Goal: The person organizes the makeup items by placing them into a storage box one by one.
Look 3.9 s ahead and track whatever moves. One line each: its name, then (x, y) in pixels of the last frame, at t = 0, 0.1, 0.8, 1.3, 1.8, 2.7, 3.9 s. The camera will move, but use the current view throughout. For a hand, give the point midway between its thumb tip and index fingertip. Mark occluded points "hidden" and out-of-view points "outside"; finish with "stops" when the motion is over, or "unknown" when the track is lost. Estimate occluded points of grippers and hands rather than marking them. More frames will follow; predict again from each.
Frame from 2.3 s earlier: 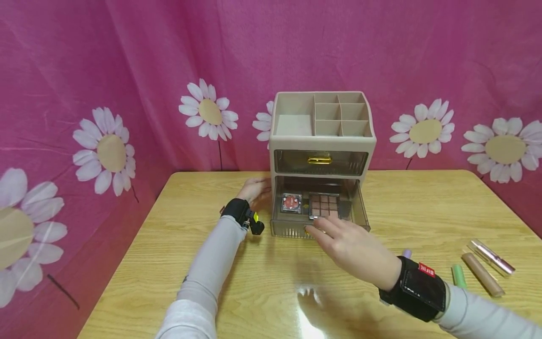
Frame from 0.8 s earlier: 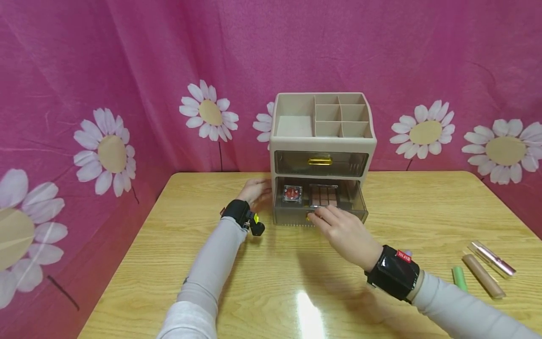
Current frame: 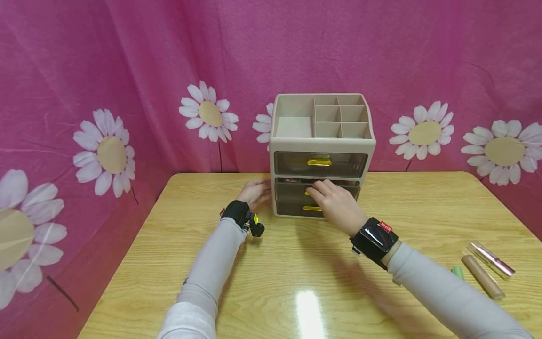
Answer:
translucent drawer with gold handle: (313, 209) (313, 209) (313, 209) (313, 209) (313, 209) (313, 209) (315, 224)
right hand: (314, 192) (315, 190) (315, 186) (306, 198) (309, 207) (311, 206) (312, 228)

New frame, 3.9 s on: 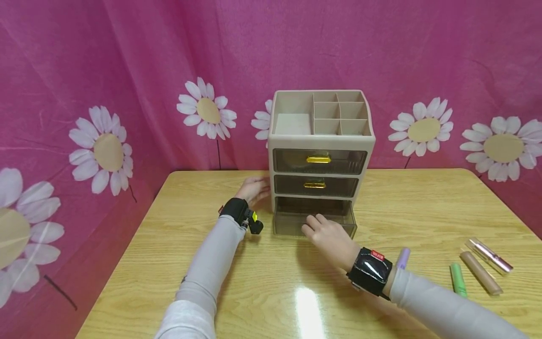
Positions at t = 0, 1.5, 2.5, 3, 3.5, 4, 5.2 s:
translucent drawer with gold handle: (314, 221) (315, 230) stops
purple makeup tube: (402, 260) (402, 260) (402, 260) (401, 265) (404, 265) (401, 253) (310, 219)
right hand: (311, 226) (316, 244) (391, 222) (404, 253) (399, 257) (392, 242) (303, 217)

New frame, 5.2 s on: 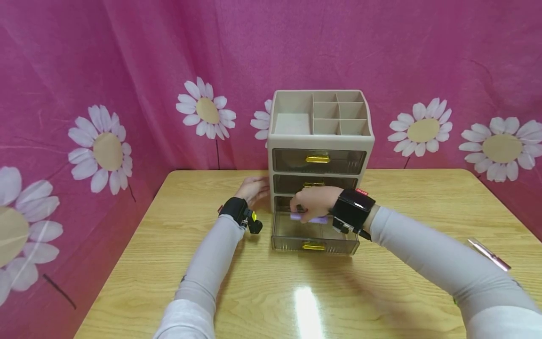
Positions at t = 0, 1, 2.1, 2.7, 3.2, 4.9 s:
purple makeup tube: (309, 218) (293, 234) (292, 241) stops
right hand: (302, 217) (293, 230) (294, 231) (299, 216) (340, 201) unknown

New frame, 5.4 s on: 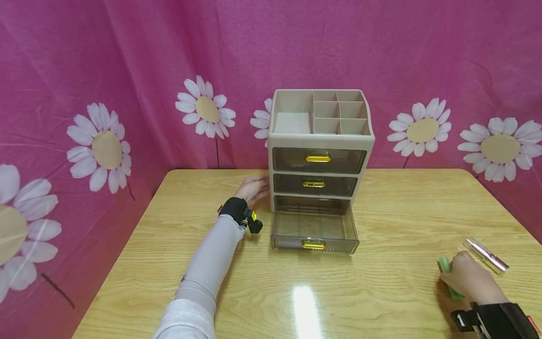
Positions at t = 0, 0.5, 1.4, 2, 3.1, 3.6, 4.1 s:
green makeup tube: hidden (421, 232) (322, 204) (300, 220) (292, 229) (292, 230) (293, 235)

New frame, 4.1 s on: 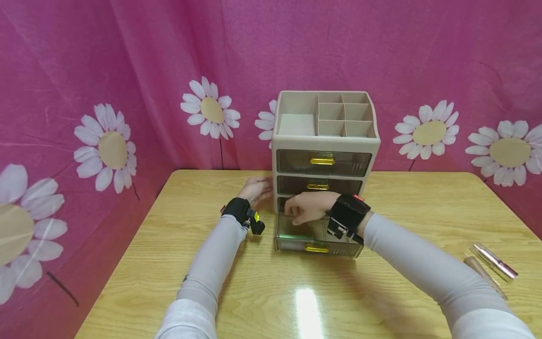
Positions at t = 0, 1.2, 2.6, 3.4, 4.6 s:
tan makeup tube: (485, 277) hidden hidden (473, 256) (334, 202)
right hand: (293, 218) (424, 210) unknown

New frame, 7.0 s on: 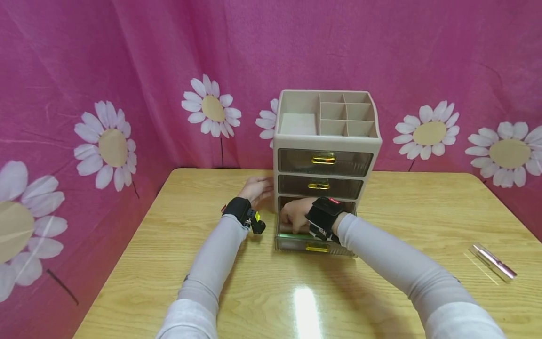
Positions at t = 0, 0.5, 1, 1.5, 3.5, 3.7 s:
shiny rose-gold makeup tube: (494, 262) (494, 262) (494, 262) hidden (482, 243) (474, 229)
right hand: (295, 226) (289, 218) (302, 208) (391, 192) (468, 235) (456, 221)

